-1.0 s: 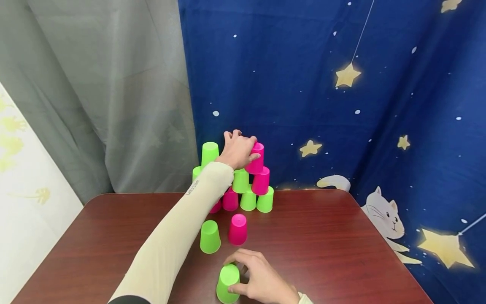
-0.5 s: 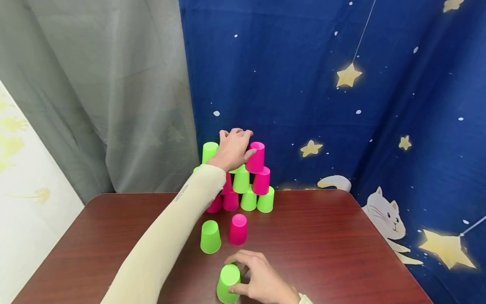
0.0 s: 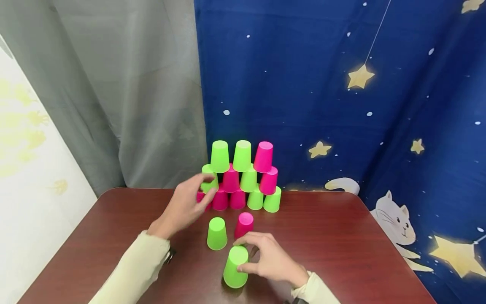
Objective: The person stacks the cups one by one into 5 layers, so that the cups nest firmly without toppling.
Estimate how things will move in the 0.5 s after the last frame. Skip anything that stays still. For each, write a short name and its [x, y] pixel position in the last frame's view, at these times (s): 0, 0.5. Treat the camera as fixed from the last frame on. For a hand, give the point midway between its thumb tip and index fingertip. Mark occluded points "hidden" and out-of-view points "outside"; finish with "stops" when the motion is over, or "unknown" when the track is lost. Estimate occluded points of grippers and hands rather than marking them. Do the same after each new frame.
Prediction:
green plastic cup: [236, 267] [239, 215]
left hand: [211, 185] [202, 236]
right hand: [230, 259] [232, 205]

